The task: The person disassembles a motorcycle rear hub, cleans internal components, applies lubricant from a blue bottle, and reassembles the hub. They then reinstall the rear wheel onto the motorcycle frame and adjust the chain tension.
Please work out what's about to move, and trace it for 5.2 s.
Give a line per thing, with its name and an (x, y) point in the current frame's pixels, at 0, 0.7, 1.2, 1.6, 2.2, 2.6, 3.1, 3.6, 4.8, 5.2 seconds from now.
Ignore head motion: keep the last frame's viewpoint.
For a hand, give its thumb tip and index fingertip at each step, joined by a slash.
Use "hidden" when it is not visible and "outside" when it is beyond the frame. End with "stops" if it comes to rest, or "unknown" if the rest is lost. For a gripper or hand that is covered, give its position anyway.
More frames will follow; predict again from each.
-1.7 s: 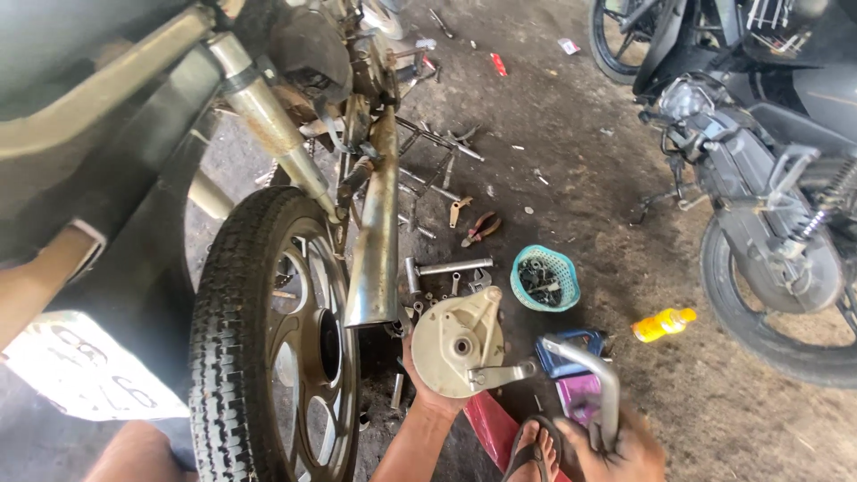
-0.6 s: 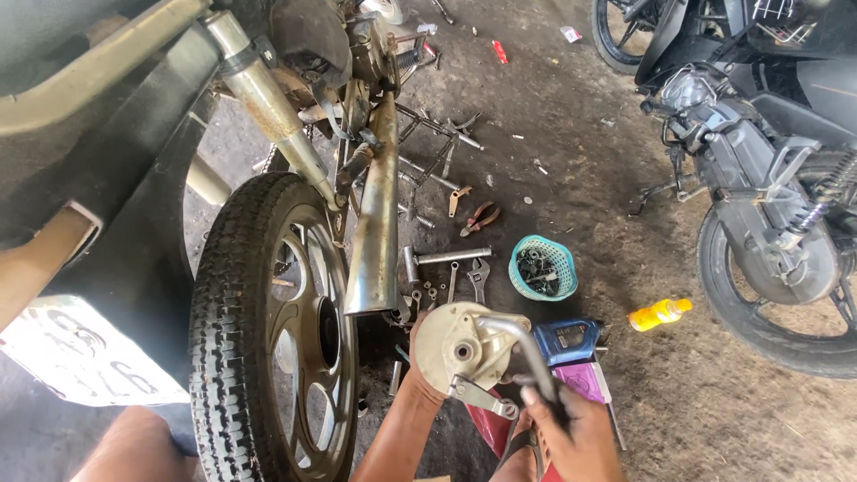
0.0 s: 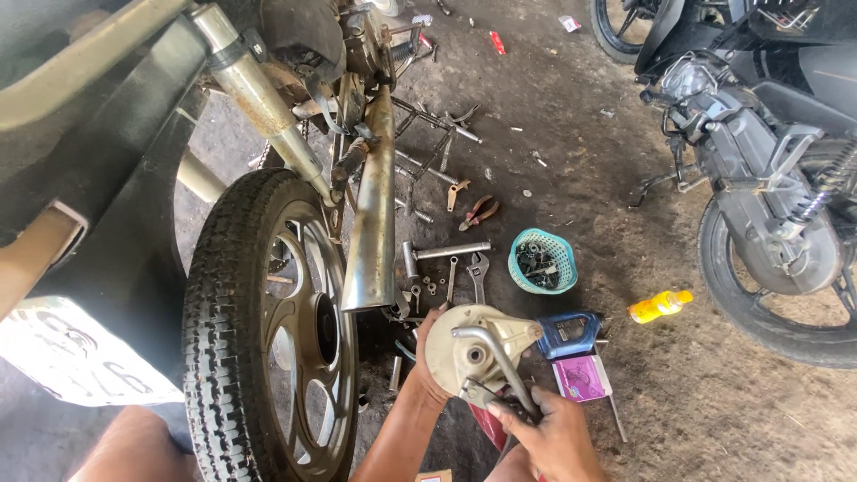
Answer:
round metal drum brake panel with lever: (474, 352) (444, 327) (445, 331) (442, 330) (461, 322) (457, 327) (458, 326) (460, 322) (445, 322) (437, 322)
L-shaped steel socket wrench: (509, 371) (551, 380) (519, 390) (540, 384) (546, 360) (550, 374) (546, 366) (590, 345) hidden (537, 367)
left hand: (439, 305)/(499, 313) (395, 312)/(447, 286) (392, 316)/(447, 289) (394, 318)/(446, 292) (413, 317)/(471, 295) (412, 310)/(463, 290) (407, 305)/(459, 288) (410, 313)/(473, 295) (394, 303)/(439, 283) (384, 308)/(437, 282)
right hand: (499, 411)/(511, 397) (550, 420)/(560, 396) (531, 424)/(540, 393) (547, 417)/(558, 388) (568, 394)/(580, 362) (573, 409)/(582, 381) (561, 411)/(570, 388) (595, 394)/(591, 378) unknown

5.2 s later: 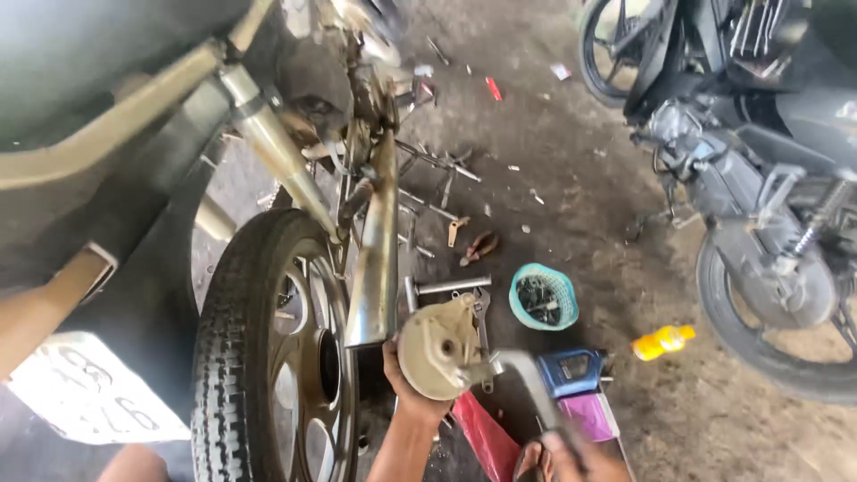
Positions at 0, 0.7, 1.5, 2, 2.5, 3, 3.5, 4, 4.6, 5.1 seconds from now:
round metal drum brake panel with lever: (439, 349) (457, 347) (465, 348) (467, 351) (458, 343) (482, 359) (471, 348) (463, 353) (369, 386) (358, 384)
L-shaped steel socket wrench: (540, 395) (624, 360) (625, 363) (619, 366) (479, 460) (480, 438) stops
motorcycle rear wheel with black tire: (277, 357) (277, 357) (277, 357) (277, 357) (277, 357) (277, 357) (277, 357) (277, 357) (283, 383) (282, 385)
left hand: (387, 336)/(439, 310) (405, 346)/(462, 318) (419, 340)/(479, 311) (418, 339)/(485, 311) (402, 335)/(464, 310) (447, 316)/(490, 326) (446, 328)/(448, 322) (438, 359)/(395, 323) (286, 376)/(276, 330) (260, 404)/(264, 334)
right hand: (561, 430)/(569, 408) (618, 402)/(605, 401) (620, 404)/(605, 396) (612, 404)/(600, 397) outside/(486, 481) (518, 409)/(524, 319) (509, 380)/(496, 321) (496, 368)/(474, 344) (367, 412)/(377, 362) (358, 412)/(369, 360)

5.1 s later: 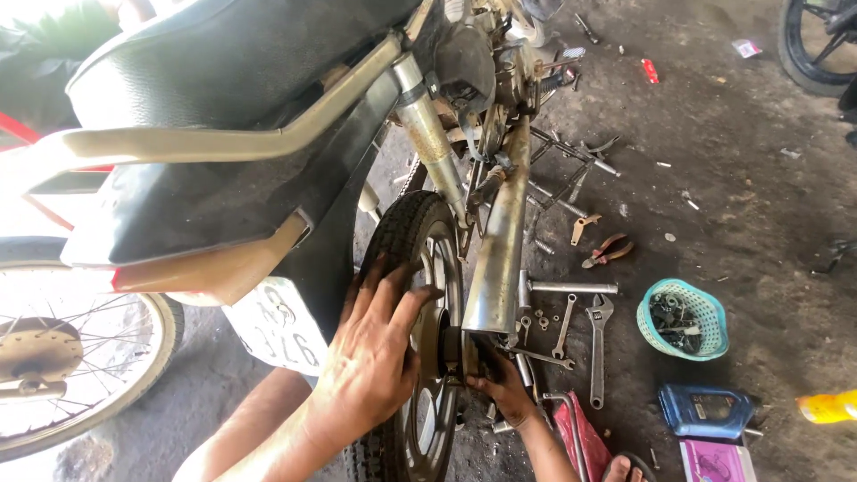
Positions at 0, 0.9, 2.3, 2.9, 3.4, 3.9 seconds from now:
round metal drum brake panel with lever: (467, 356) (454, 365) stops
left hand: (411, 346)/(423, 288) (419, 391)/(429, 367) (413, 412)/(429, 353) (414, 406)/(432, 358) stops
right hand: (467, 380)/(477, 337) (450, 388)/(466, 342) (444, 401)/(455, 341) (436, 407)/(458, 333) (444, 419)/(458, 338) (447, 416)/(460, 336)

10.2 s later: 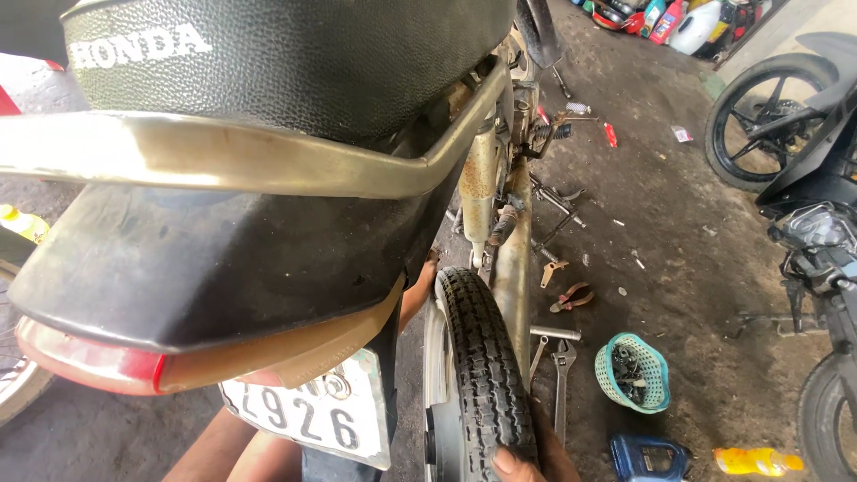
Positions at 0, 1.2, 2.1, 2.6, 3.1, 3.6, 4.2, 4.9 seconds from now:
motorcycle rear wheel with black tire: (479, 391) (489, 398) (485, 401) (485, 399) (493, 393) (501, 391) (502, 392) (497, 399)
small black rubber hub damper: hidden hidden hidden hidden hidden (425, 380) (415, 386) (417, 422)
left hand: (433, 258)/(433, 251) (237, 326)/(217, 315) unknown
right hand: (507, 443)/(530, 393) (549, 361)/(540, 360) (536, 355)/(512, 363) (535, 359)/(514, 362) (552, 360)/(538, 357) (579, 363)/(566, 354) (576, 361)/(552, 348) (556, 359)/(530, 363)

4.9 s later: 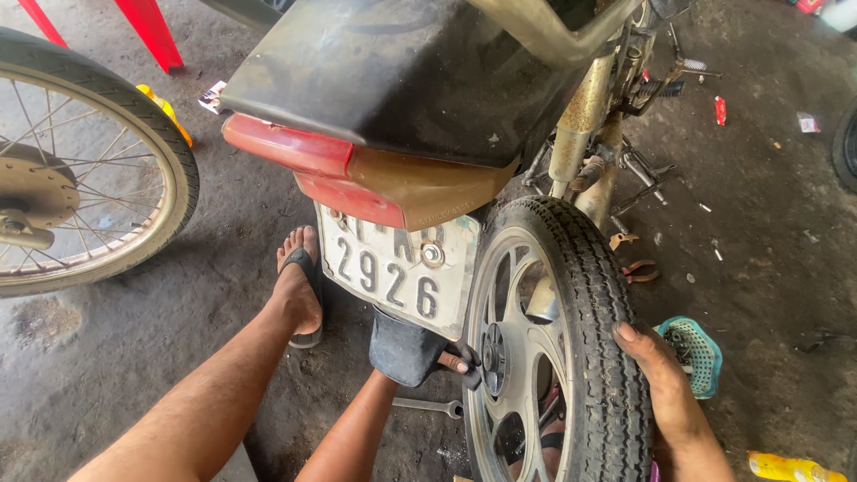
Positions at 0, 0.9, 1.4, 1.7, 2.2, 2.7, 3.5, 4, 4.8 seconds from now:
motorcycle rear wheel with black tire: (558, 355) (563, 362) (565, 364) (567, 361) (560, 357) (491, 344) (490, 331) (491, 354) (514, 351)
left hand: (305, 231)/(294, 229) (294, 248)/(292, 241) (471, 374)/(472, 354) (482, 377)/(473, 357) (481, 370)/(477, 362) (453, 359)/(462, 361) (480, 385)/(490, 386) (510, 385)/(522, 385) (458, 374)/(469, 354)
right hand: (630, 327)/(598, 330) (632, 334)/(599, 332) (624, 332)/(597, 312) (624, 332)/(596, 318) (631, 335)/(599, 324) (533, 268)/(522, 254) (552, 236)/(542, 217) (553, 276)/(537, 252) (590, 306)/(564, 298)

